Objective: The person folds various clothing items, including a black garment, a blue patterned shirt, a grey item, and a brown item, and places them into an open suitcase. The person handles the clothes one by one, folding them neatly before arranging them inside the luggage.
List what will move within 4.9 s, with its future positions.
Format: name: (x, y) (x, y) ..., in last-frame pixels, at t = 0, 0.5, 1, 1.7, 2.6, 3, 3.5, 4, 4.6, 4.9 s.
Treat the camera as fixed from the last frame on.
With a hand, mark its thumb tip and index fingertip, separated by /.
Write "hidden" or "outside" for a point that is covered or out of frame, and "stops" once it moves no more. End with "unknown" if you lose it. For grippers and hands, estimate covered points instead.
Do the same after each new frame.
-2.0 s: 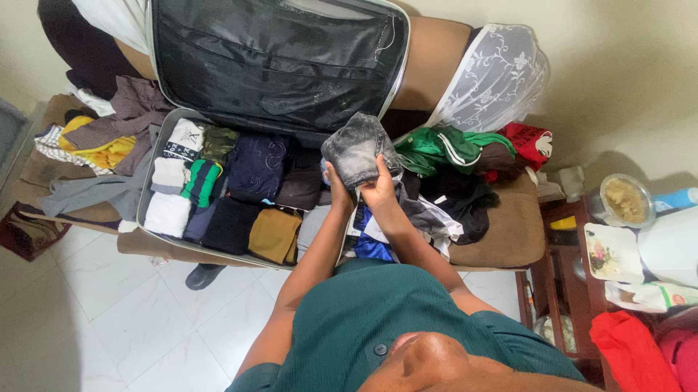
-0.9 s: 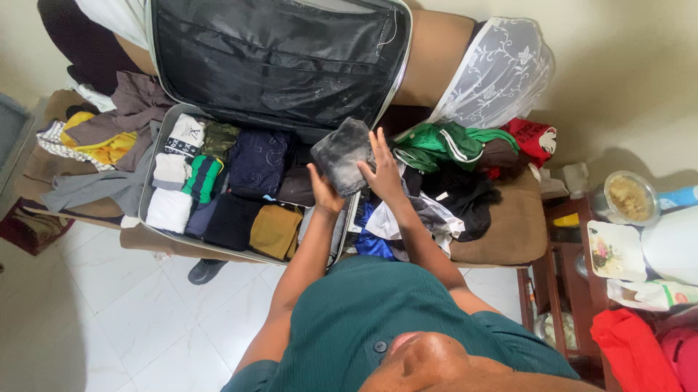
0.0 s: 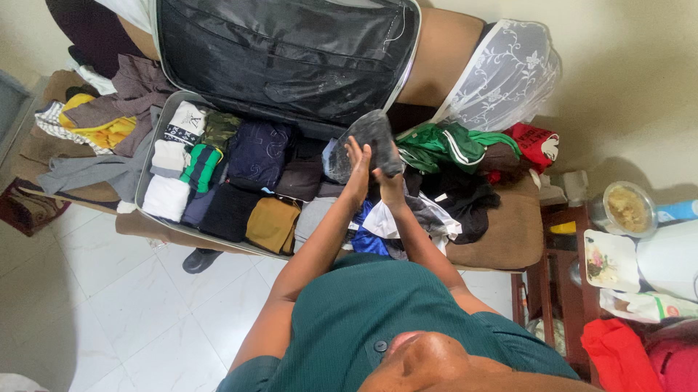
dark grey faded denim garment: (371, 144) (375, 147) (367, 156) (361, 156) (379, 172) (369, 183) (349, 216) (323, 191) (313, 151) (313, 148)
left hand: (365, 148)/(350, 138) (363, 158)/(344, 150) (351, 160)/(352, 155) (362, 164)/(352, 153) (364, 173)/(357, 170) (348, 187)/(341, 180) (323, 213)/(317, 208) (274, 231)/(279, 232) (256, 229)/(257, 232) (259, 225)/(261, 226)
right hand: (376, 172)/(387, 142) (407, 159)/(394, 146) (400, 158)/(385, 148) (398, 152)/(391, 157) (397, 166)/(400, 156) (384, 177)/(387, 167) (351, 207)/(348, 203) (322, 179)/(318, 178) (312, 137)/(303, 137) (312, 138)/(301, 147)

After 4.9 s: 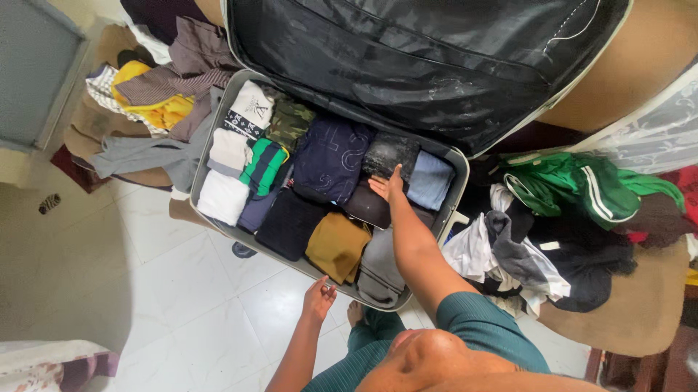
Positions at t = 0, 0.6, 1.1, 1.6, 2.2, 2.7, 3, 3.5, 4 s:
light grey shirt with blue-grey sleeves: (513, 247) (513, 247) (513, 247) (513, 247) (513, 247) (513, 247) (513, 247) (498, 245) (493, 231)
left hand: (325, 272)/(326, 272) (331, 265)/(335, 262) (329, 274)/(333, 273) (327, 282)/(328, 284) (354, 300)/(358, 300) (388, 321)/(391, 323) (411, 305)/(411, 307) (473, 290)/(474, 289) (465, 287)/(464, 285)
right hand: (400, 158)/(382, 166) (365, 175)/(383, 151) (358, 179)/(380, 150) (358, 236)/(367, 205) (355, 271)/(357, 260) (488, 295)/(482, 290) (544, 304)/(538, 299) (568, 275)/(574, 264) (559, 249)/(562, 245)

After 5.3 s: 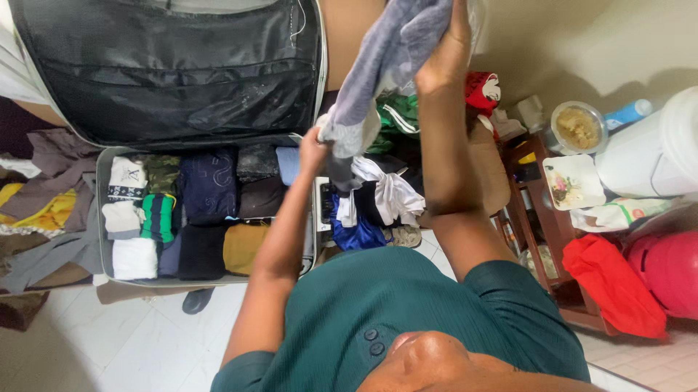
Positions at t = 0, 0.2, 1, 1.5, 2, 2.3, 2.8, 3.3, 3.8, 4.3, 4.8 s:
light grey shirt with blue-grey sleeves: (365, 87) (360, 116) (331, 119) (316, 138) (312, 121) (301, 111) (325, 143) (322, 134) (314, 155) (309, 145) (313, 163)
left hand: (336, 142)/(327, 135) (310, 119)/(311, 124) (278, 122)/(270, 91) (275, 118)/(270, 104) (249, 90)/(252, 84) (207, 80)/(209, 83) (220, 133)/(217, 126) (211, 132)/(203, 133) (241, 144)/(234, 144) (243, 131)/(237, 138) (271, 144)/(274, 152)

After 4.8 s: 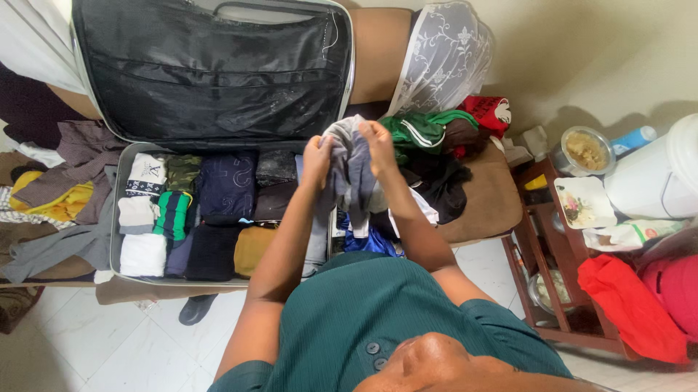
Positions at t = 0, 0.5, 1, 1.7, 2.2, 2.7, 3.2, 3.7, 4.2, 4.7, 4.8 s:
light grey shirt with blue-grey sleeves: (351, 167) (341, 157) (342, 161) (343, 169) (339, 171) (330, 178) (323, 178) (324, 168) (324, 158) (337, 148) (336, 150)
left hand: (331, 137)/(332, 145) (322, 141)/(336, 136) (330, 135)/(319, 117) (337, 151)/(340, 136) (324, 151)/(333, 137) (320, 152)/(323, 142) (301, 160)/(315, 151) (313, 152)/(312, 139) (319, 146)/(281, 125) (339, 181)/(300, 169) (336, 182)/(298, 171)
right hand: (362, 125)/(358, 126) (330, 153)/(340, 128) (353, 138)/(346, 117) (358, 128)/(361, 99) (356, 128)/(337, 135) (342, 148)/(334, 143) (333, 152)/(324, 146) (333, 154)/(333, 137) (335, 143)/(331, 139) (347, 141)/(332, 139) (348, 142)/(332, 141)

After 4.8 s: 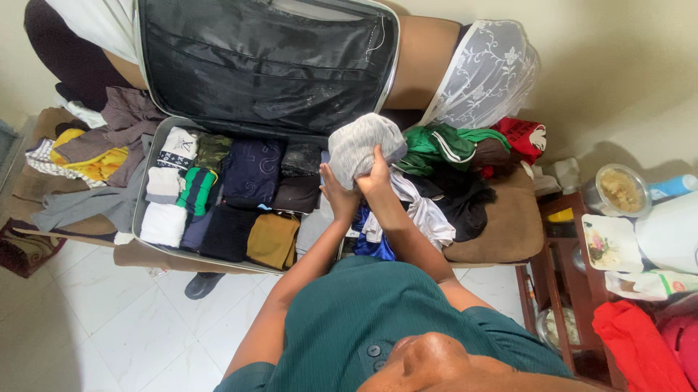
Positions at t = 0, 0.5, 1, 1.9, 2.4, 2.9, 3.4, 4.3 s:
light grey shirt with blue-grey sleeves: (364, 149) (349, 154) (337, 147) (348, 162) (355, 156) (356, 162) (349, 183) (359, 182)
left hand: (360, 181)/(324, 165) (338, 166)/(328, 161) (339, 157)/(330, 146) (377, 166)/(362, 145) (361, 165)/(331, 151) (318, 171)/(344, 164) (310, 171)/(335, 168) (352, 171)/(349, 163)
right hand: (378, 143)/(362, 139) (362, 154)/(356, 150) (355, 156)/(358, 133) (368, 161)/(357, 151) (372, 155)/(366, 151) (380, 151)/(368, 145) (369, 159)/(358, 162) (370, 173)/(361, 158)

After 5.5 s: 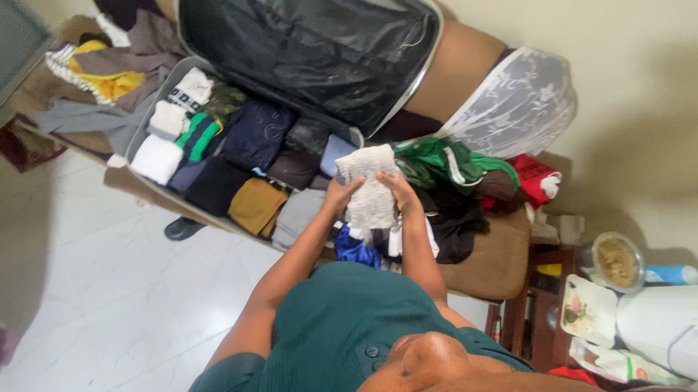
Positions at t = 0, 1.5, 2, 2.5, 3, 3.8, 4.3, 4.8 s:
light grey shirt with blue-grey sleeves: (369, 188) (313, 191) (330, 145) (333, 146) (333, 145) (334, 149) (339, 157) (339, 157)
left hand: (364, 179)/(360, 169) (269, 228)/(268, 225) (259, 228)/(260, 228) (264, 228)/(264, 227) (264, 219)/(265, 220) (275, 214)/(276, 215) (291, 215)/(294, 215) (312, 236)/(315, 237)
right hand: (378, 174)/(373, 170) (316, 178)/(326, 176) (326, 132)/(351, 131) (335, 131)/(359, 127) (318, 139)/(333, 123) (320, 141)/(333, 127) (315, 173)/(315, 177) (363, 196)/(356, 206)

